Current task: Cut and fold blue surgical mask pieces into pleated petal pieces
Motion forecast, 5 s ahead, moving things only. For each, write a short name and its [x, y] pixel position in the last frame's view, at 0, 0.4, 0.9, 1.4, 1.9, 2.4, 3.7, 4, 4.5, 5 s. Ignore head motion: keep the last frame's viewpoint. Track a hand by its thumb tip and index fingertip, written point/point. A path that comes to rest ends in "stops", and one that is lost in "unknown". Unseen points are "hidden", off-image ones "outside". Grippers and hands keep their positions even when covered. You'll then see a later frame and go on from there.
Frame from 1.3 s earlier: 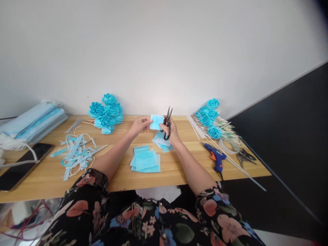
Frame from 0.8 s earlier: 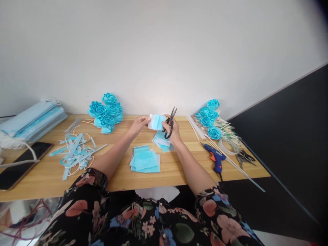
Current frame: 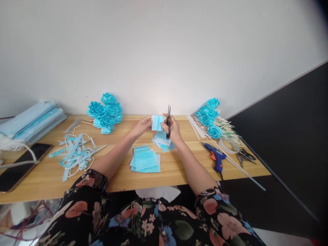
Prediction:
black-handled scissors: [169, 121] [169, 121] [162, 124] [164, 124] [164, 124] [164, 124] [164, 124] [165, 124] [165, 123] [177, 118]
small blue mask piece: [158, 123] [157, 122] [153, 126] [153, 125] [153, 127] [152, 126] [152, 127] [153, 128] [153, 125] [166, 120]
left hand: [156, 121]/[157, 120] [158, 122]/[157, 121] [153, 125]/[153, 125] [152, 125]/[151, 123] [153, 126]/[150, 129] [152, 125]/[150, 127] [152, 125]/[149, 127] [149, 126]/[149, 126] [150, 125]/[149, 121] [151, 126]/[150, 120]
right hand: [161, 123]/[163, 115] [161, 122]/[164, 114] [155, 127]/[156, 119] [155, 126]/[158, 119] [156, 125]/[157, 118] [155, 127]/[156, 118] [156, 127]/[158, 120] [157, 127]/[159, 120] [158, 125]/[159, 119] [168, 120]/[170, 113]

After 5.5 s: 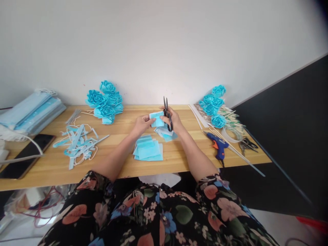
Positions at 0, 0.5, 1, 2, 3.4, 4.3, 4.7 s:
black-handled scissors: [168, 113] [174, 114] [170, 132] [174, 106] [162, 114] [164, 121] [162, 122]
small blue mask piece: [156, 119] [165, 120] [163, 127] hidden hidden hidden hidden
pleated blue and white mask piece: [149, 149] [149, 149] [149, 149] [158, 119] [142, 116] [146, 116] [142, 115]
left hand: [158, 119]/[155, 121] [155, 116]/[152, 121] [149, 130]/[144, 133] [160, 112]/[158, 106] [141, 111]/[142, 107] [139, 111]/[143, 108] [138, 111]/[140, 110]
right hand: [160, 118]/[160, 110] [167, 118]/[166, 111] [169, 134]/[167, 128] [165, 111]/[166, 101] [155, 118]/[154, 108] [157, 121]/[156, 106] [154, 123]/[151, 114]

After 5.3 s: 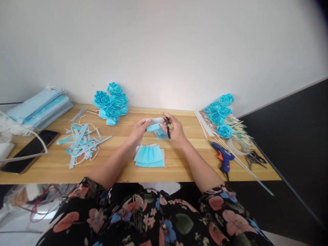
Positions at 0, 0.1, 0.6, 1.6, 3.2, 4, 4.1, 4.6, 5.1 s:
black-handled scissors: [168, 124] [169, 123] [170, 121] [172, 119] [168, 121] [168, 122] [171, 119] [163, 128] [160, 130]
pleated blue and white mask piece: [154, 124] [155, 125] [158, 126] [158, 125] [156, 123] [156, 125] [151, 122] [139, 112] [140, 112]
left hand: [153, 120]/[154, 121] [154, 121]/[156, 121] [153, 118]/[159, 123] [156, 123]/[156, 123] [155, 122]/[154, 125] [155, 123]/[153, 126] [151, 120]/[150, 122] [137, 114]/[140, 109] [138, 114]/[142, 109]
right hand: [161, 125]/[160, 114] [162, 123]/[162, 113] [164, 121]/[165, 112] [163, 122]/[166, 111] [159, 124]/[162, 114] [159, 125]/[162, 113] [162, 122]/[165, 111] [162, 125]/[152, 128] [158, 127]/[150, 130]

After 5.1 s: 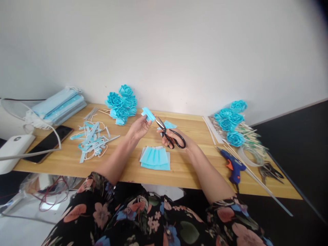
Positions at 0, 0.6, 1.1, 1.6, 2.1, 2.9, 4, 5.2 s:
black-handled scissors: [168, 133] [168, 132] [170, 131] [172, 129] [170, 130] [178, 122] stops
pleated blue and white mask piece: [148, 114] [154, 119] [152, 118] [156, 117] [154, 117] [161, 122] [163, 126] [165, 128]
left hand: [146, 116]/[151, 111] [155, 118]/[156, 118] [150, 118]/[150, 116] [154, 118]/[152, 117] [151, 119]/[151, 117] [159, 119]/[156, 122] [162, 122]/[159, 126] [165, 126]/[161, 130]
right hand: [166, 130]/[157, 132] [167, 127]/[159, 131] [169, 122]/[160, 130] [173, 122]/[163, 128] [171, 123]/[161, 128] [169, 127]/[173, 118] [168, 128]/[171, 119] [168, 127]/[171, 119]

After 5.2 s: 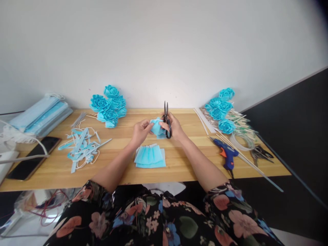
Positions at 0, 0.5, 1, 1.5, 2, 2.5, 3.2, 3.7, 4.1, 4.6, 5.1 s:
black-handled scissors: [167, 120] [169, 118] [169, 118] [164, 122] [164, 123] [166, 120] [159, 130] [159, 130] [159, 130] stops
pleated blue and white mask piece: [156, 126] [160, 126] [160, 126] [157, 125] [153, 122] [146, 118] [139, 114] [140, 116] stops
left hand: [155, 124]/[153, 128] [158, 127]/[155, 131] [157, 127]/[154, 131] [155, 126]/[153, 129] [151, 121]/[149, 124] [144, 117]/[144, 117] [136, 116]/[136, 114] [138, 116]/[138, 115] [141, 116]/[141, 115] stops
right hand: [158, 124]/[161, 116] [161, 122]/[164, 114] [161, 121]/[164, 114] [156, 126]/[158, 117] [157, 126]/[157, 117] [157, 123]/[159, 115] [159, 123]/[150, 129] stops

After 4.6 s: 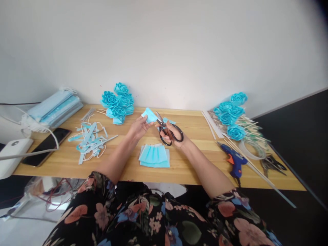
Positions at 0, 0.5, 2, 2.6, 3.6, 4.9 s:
left hand: [148, 116]/[148, 114] [147, 116]/[148, 114] [155, 118]/[155, 118] [155, 117]/[155, 118] [154, 116]/[154, 117] [156, 118]/[156, 119]

